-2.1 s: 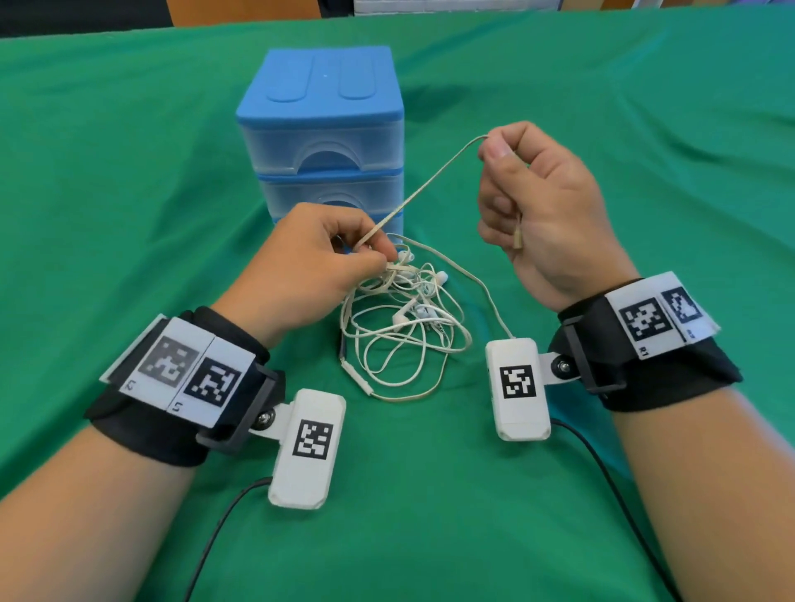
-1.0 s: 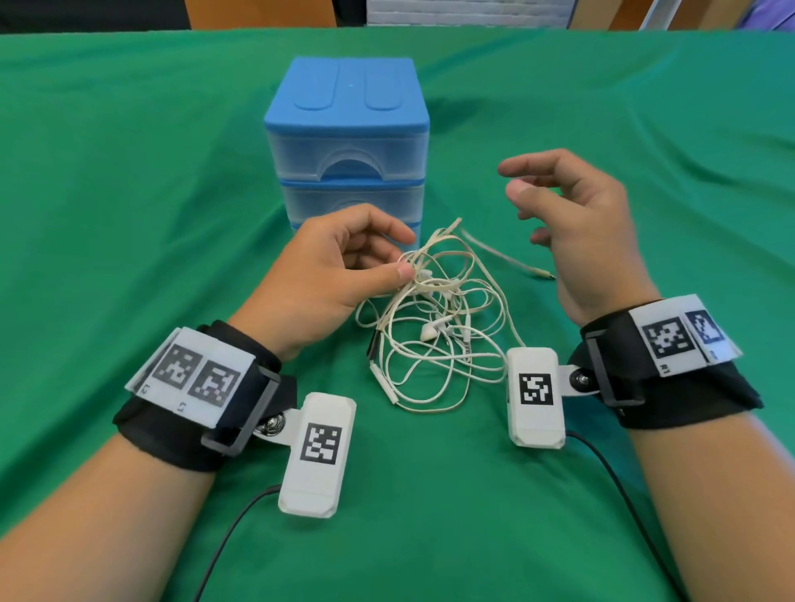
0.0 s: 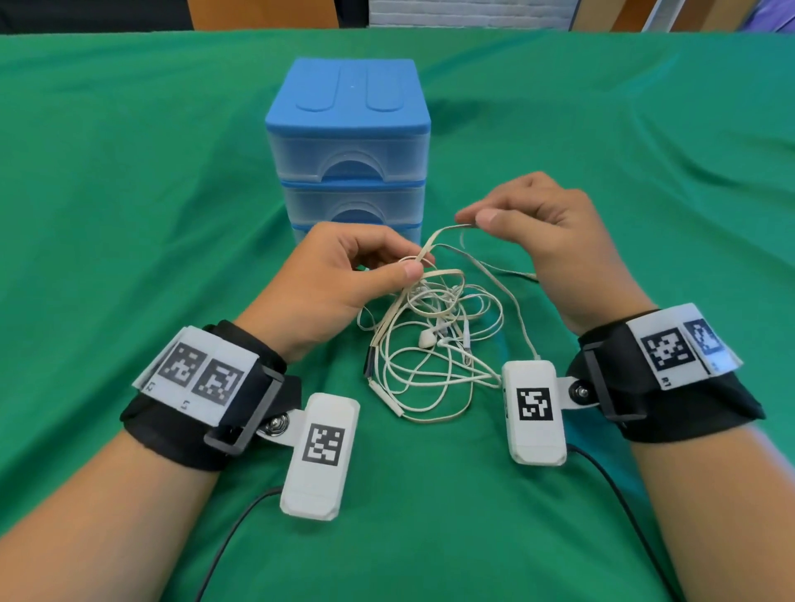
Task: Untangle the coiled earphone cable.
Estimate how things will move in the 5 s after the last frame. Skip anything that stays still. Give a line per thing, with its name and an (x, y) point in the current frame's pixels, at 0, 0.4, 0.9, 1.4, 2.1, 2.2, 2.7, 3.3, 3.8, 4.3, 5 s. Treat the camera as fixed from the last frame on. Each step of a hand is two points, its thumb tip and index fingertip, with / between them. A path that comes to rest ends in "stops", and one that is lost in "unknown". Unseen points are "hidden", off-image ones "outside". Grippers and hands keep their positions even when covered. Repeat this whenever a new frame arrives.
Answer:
left hand: (420, 269)/(428, 260) (427, 266)/(423, 263) (381, 224)/(393, 239) (389, 193)/(436, 212) (406, 231)/(417, 251) (412, 232)/(422, 254) (398, 244)/(405, 244) (385, 212)/(392, 225) (380, 193)/(390, 205) (375, 207)/(373, 165) (316, 196)/(350, 129)
right hand: (477, 217)/(461, 216) (429, 268)/(436, 254) (493, 246)/(488, 245) (458, 242)/(448, 227) (555, 137)/(546, 158) (567, 129)/(559, 157) (540, 143)/(564, 141) (528, 185)/(548, 150) (452, 253)/(467, 248) (442, 257)/(450, 257) (459, 229)/(467, 186)

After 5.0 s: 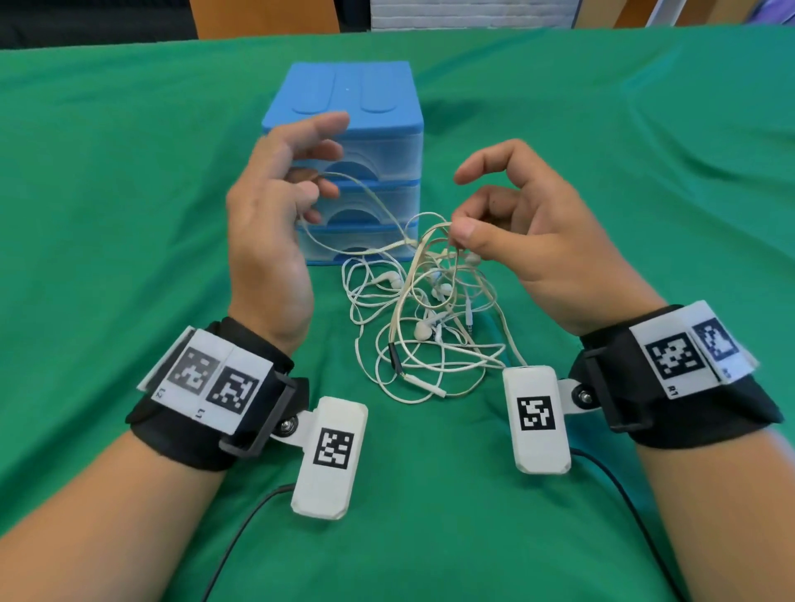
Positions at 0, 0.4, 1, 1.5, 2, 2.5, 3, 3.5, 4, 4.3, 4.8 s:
left hand: (310, 195)/(343, 130) (440, 255)/(430, 220) (395, 238)/(393, 242) (384, 236)/(388, 227) (387, 245)/(390, 210) (383, 254)/(401, 201) (412, 267)/(400, 214) (400, 253)/(388, 201) (406, 248)/(390, 200) (414, 247)/(400, 197) (418, 261)/(422, 265)
right hand: (451, 226)/(459, 184) (440, 233)/(453, 189) (586, 132)/(635, 107) (670, 99)/(689, 96) (580, 156)/(583, 137) (481, 206)/(462, 199) (421, 257)/(411, 247) (431, 265)/(448, 269) (434, 242)/(430, 233) (427, 250)/(431, 260) (490, 179)/(495, 195)

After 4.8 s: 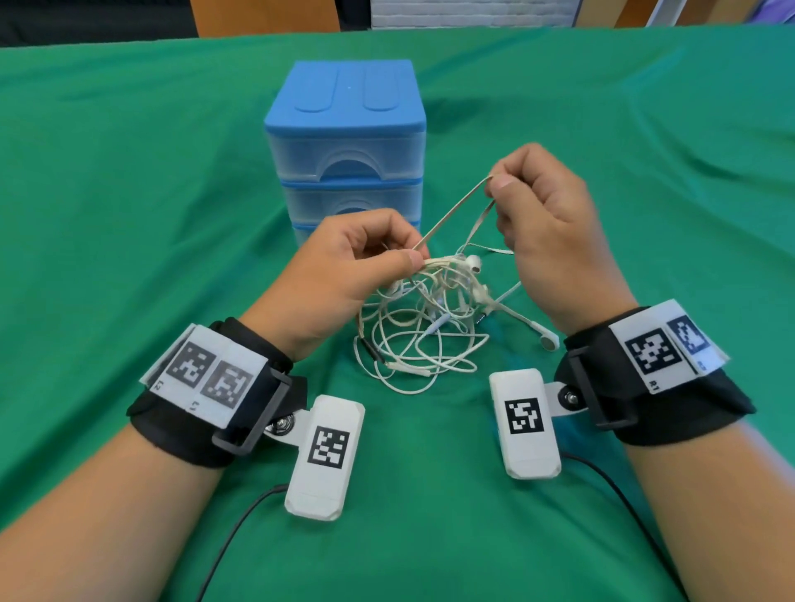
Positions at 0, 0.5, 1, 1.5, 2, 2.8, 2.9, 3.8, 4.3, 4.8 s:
tangled white earphones: (425, 315) (434, 285) (422, 303) (405, 305) (405, 309) (404, 316) (405, 316) (404, 321) (405, 324) (402, 308)
left hand: (421, 260)/(425, 264) (379, 219)/(383, 238) (409, 231)/(396, 250) (401, 240)/(391, 253) (399, 229)/(396, 245) (393, 246)/(391, 255) (399, 251)/(398, 258) (377, 268)/(393, 278) (407, 310)/(406, 287) (412, 260)/(405, 233)
right hand: (493, 178)/(498, 194) (595, 154)/(587, 158) (411, 229)/(397, 220) (626, 128)/(618, 135) (508, 183)/(509, 111) (616, 116)/(601, 129) (612, 125)/(601, 133) (465, 302)/(467, 293) (459, 313)/(458, 302) (438, 257)/(443, 253)

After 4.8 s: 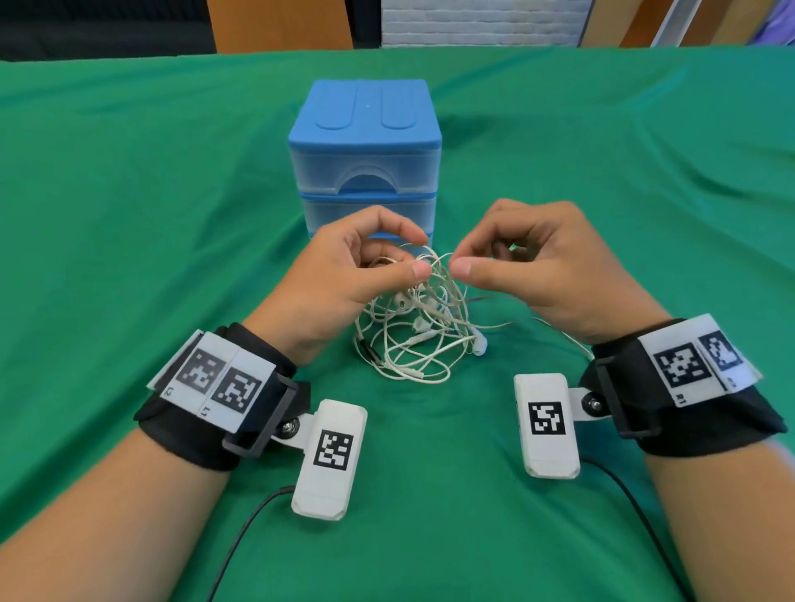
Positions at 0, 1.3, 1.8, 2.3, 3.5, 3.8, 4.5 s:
tangled white earphones: (416, 318) (399, 297) (393, 297) (397, 288) (423, 317) stops
left hand: (426, 271)/(420, 246) (369, 236)/(367, 247) (350, 221)/(351, 234) (343, 214)/(343, 226) (413, 255)/(414, 266) (404, 278)/(406, 247) (423, 255)/(406, 272)
right hand: (452, 270)/(457, 266) (720, 103)/(704, 137) (771, 120)/(754, 135) outside/(779, 170) (446, 299)/(447, 297) (466, 245)/(456, 228) (476, 211)/(485, 218)

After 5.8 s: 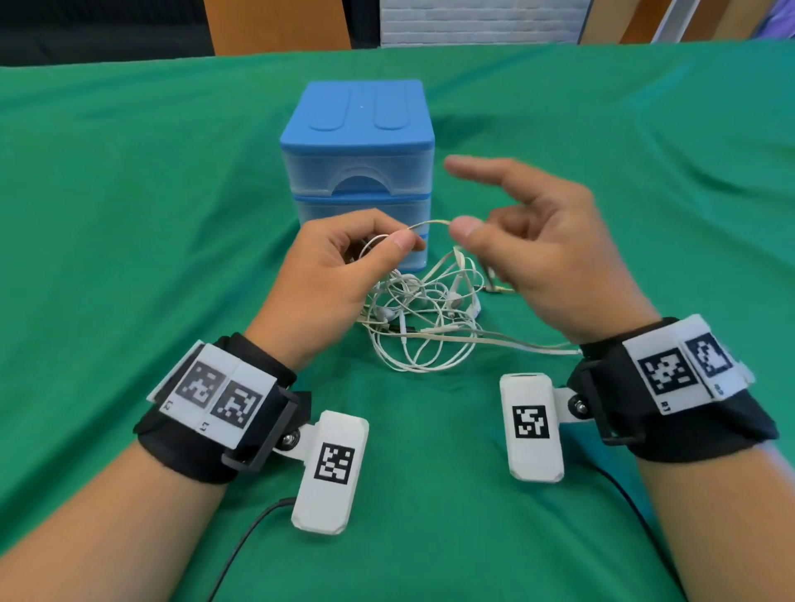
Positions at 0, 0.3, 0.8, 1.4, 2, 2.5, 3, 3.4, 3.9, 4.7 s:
tangled white earphones: (422, 308) (423, 310) (419, 309) (419, 312) (420, 312) (427, 321) (424, 324) (415, 328) (398, 318) (363, 317)
left hand: (409, 232)/(418, 249) (411, 241)/(415, 260) (411, 236)/(427, 242) (405, 256)/(406, 276) (388, 240)/(404, 255) (397, 290)/(423, 282) (404, 297)/(424, 295) (424, 265)/(418, 292) (382, 233)/(382, 248) (335, 188)/(336, 193)
right hand: (456, 220)/(449, 173) (490, 193)/(481, 218) (461, 214)/(451, 181) (615, 154)/(604, 177) (635, 184)/(618, 157) (509, 184)/(479, 177) (451, 275)/(460, 274) (433, 285)/(445, 284) (456, 273)/(460, 275) (655, 33)/(641, 57)

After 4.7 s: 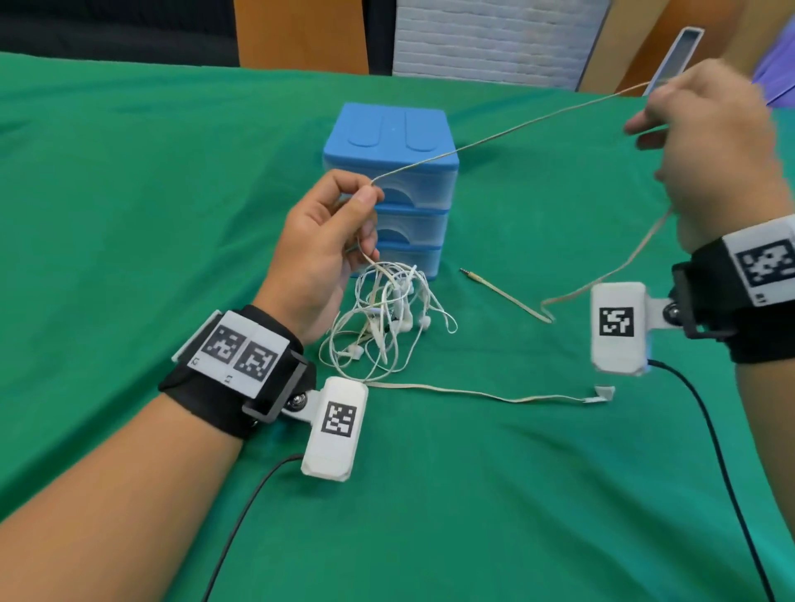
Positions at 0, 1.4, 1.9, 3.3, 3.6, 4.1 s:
tangled white earphones: (385, 313) (406, 322) (405, 322) (445, 308) (433, 300) (436, 313)
left hand: (375, 196)/(374, 201) (443, 300)/(437, 274) (432, 274)/(425, 244) (437, 270)/(432, 291) (413, 232)/(418, 252) (439, 245)/(444, 257)
right hand: (651, 96)/(639, 113) (443, 274)/(452, 275) (423, 301)/(451, 294) (594, 163)/(596, 172) (623, 161)/(621, 171) (453, 253)/(454, 268)

